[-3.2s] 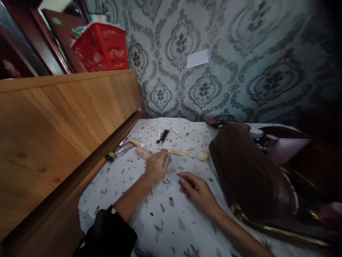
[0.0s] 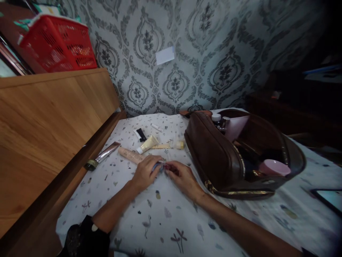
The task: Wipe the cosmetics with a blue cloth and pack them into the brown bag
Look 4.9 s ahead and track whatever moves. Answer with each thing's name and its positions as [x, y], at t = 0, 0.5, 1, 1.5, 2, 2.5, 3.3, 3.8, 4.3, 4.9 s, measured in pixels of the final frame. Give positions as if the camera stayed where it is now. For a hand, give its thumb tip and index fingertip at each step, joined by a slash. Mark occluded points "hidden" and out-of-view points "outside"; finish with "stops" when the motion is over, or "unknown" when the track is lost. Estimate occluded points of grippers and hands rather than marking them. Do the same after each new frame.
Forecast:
blue cloth: [157, 166] [157, 167] [160, 172] [160, 174] [153, 171] [157, 166] [156, 169] [157, 176] [153, 169] [202, 179]
lip gloss with silver cap: [167, 166] [162, 167] [162, 163] [164, 181] [160, 175] [169, 179] [180, 185] [193, 170] [188, 181] [267, 201]
left hand: [162, 166]/[165, 161] [156, 158]/[158, 161] [161, 163]/[161, 163] [162, 164]/[164, 166] [154, 155]/[156, 163] [165, 166]/[163, 162] [166, 165]/[162, 165] [160, 161]/[159, 162] [157, 159]/[152, 161] [210, 173]/[205, 170]
right hand: [167, 170]/[164, 166] [165, 170]/[163, 167] [163, 167]/[165, 164] [160, 172]/[160, 175] [158, 179]/[157, 169] [165, 169]/[162, 175] [168, 178]/[162, 175] [171, 177]/[172, 164] [166, 184]/[167, 175] [229, 208]/[215, 187]

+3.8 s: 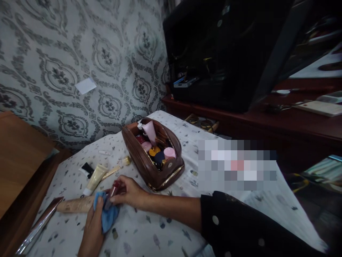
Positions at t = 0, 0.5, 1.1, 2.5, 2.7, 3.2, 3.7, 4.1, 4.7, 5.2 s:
blue cloth: [106, 212] [99, 207] [130, 192] [145, 178] [145, 179] [144, 179] [142, 179] [143, 179] [142, 180] [140, 178]
lip gloss with silver cap: [114, 192] [111, 207] [147, 201] [175, 182] [166, 136] [154, 133] hidden hidden hidden [160, 138]
left hand: [103, 194]/[108, 192] [98, 193]/[99, 197] [133, 183]/[135, 180] [144, 178]/[150, 160] [144, 177]/[149, 163] [143, 176]/[147, 163] [141, 177]/[145, 164] [141, 177]/[144, 164] [141, 178]/[145, 166] [140, 178]/[147, 164]
right hand: [106, 209]/[115, 190] [108, 218]/[107, 207] [149, 206]/[139, 193] [169, 184]/[160, 167] [157, 138]/[156, 134] [155, 134]/[155, 132] [151, 137]/[156, 137] [150, 137]/[154, 138] [137, 151]/[148, 156] [130, 251]/[141, 243]

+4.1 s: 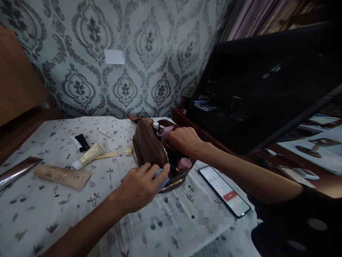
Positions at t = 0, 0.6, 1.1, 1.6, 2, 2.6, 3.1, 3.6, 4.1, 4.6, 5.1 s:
blue cloth: [161, 178] [160, 179] [160, 176] [149, 178] [120, 176] [27, 161] [17, 182] [3, 211] [78, 198] [108, 189] [115, 180]
dark green jar: hidden hidden hidden hidden hidden outside outside [15, 218] [90, 199] [123, 182] [124, 182]
left hand: [159, 176]/[168, 165] [158, 176]/[168, 167] [160, 176]/[170, 166] [144, 175]/[156, 161] [118, 175]/[122, 170] [20, 164]/[22, 158] outside [13, 205]/[13, 209] [89, 191]/[85, 194] [119, 175]/[115, 176] [117, 173]/[120, 166]
right hand: [170, 139]/[172, 142] [166, 149]/[172, 158] [119, 242]/[130, 236] unknown

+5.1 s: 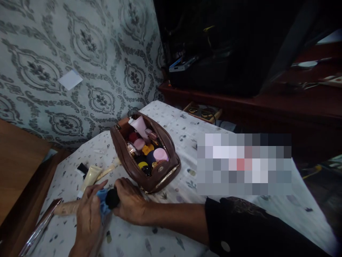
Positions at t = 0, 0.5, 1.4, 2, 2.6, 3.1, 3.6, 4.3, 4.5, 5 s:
blue cloth: [103, 201] [111, 191] [104, 209] [104, 208] [102, 209] [106, 204] [103, 204] [89, 208] [98, 187] [115, 176]
dark green jar: [112, 198] [117, 196] [111, 197] [110, 202] [112, 192] [114, 195] [111, 202] [95, 194] [109, 170] [140, 142]
left hand: [100, 195]/[107, 183] [115, 186]/[117, 184] [105, 184]/[111, 184] [101, 182]/[109, 189] [96, 184]/[107, 184] [113, 192]/[114, 184] [100, 188]/[109, 189] [85, 171]/[97, 169] [97, 157]/[106, 150] [118, 164]/[127, 154]
right hand: [114, 211]/[112, 190] [117, 207]/[113, 191] [114, 204]/[107, 188] [113, 210]/[102, 199] [108, 202]/[108, 187] [115, 202]/[109, 192] [108, 220]/[104, 196] [88, 215]/[77, 186] [100, 186]/[88, 165] [141, 146]/[136, 141]

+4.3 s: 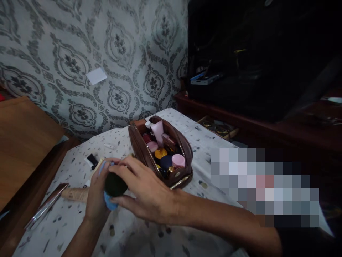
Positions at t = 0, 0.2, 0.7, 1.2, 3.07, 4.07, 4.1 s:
blue cloth: [110, 196] [121, 178] [136, 172] [134, 171] hidden [122, 189] [122, 189]
dark green jar: [115, 184] [133, 164] [157, 144] hidden [159, 149] stops
left hand: [110, 160]/[117, 161] [125, 150]/[130, 146] [141, 161]/[147, 153] [139, 163]/[146, 154] [128, 166]/[133, 157] [126, 183]/[127, 180] [126, 185]/[127, 181]
right hand: [111, 202]/[104, 173] [128, 177]/[120, 156] [160, 148]/[155, 142] unknown

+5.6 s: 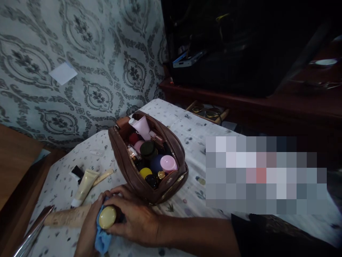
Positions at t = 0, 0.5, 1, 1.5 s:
small pale yellow jar: [108, 216] [99, 226] [74, 222] [87, 219]
right hand: [104, 235]/[100, 211] [97, 242]/[95, 221] [74, 240]/[62, 217] [90, 230]/[72, 222]

